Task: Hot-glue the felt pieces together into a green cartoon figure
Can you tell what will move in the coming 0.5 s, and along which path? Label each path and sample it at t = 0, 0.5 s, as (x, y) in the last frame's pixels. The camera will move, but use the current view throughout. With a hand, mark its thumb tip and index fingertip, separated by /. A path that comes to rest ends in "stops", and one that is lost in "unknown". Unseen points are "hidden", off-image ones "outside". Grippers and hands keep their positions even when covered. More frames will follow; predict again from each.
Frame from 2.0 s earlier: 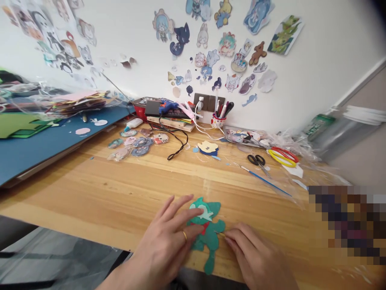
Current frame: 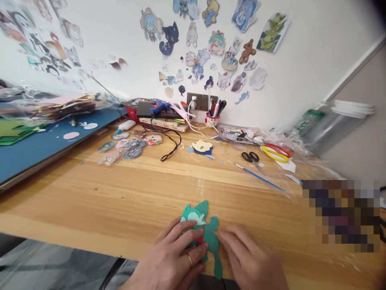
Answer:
right hand: (233, 235)/(222, 232) (235, 227)/(223, 224)

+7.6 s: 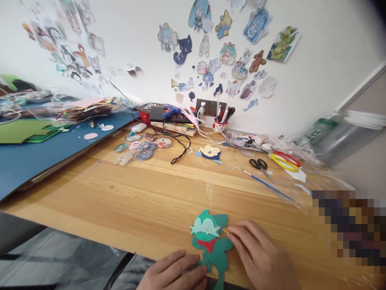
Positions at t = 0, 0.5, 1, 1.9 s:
green felt cartoon cat figure: (210, 242) (208, 243) (206, 243) (207, 235)
yellow tweezers: (226, 230) (230, 213) (235, 205) (236, 215)
right hand: (239, 232)/(230, 232) (237, 222)/(227, 221) (237, 211)/(234, 207) (221, 216)/(222, 220)

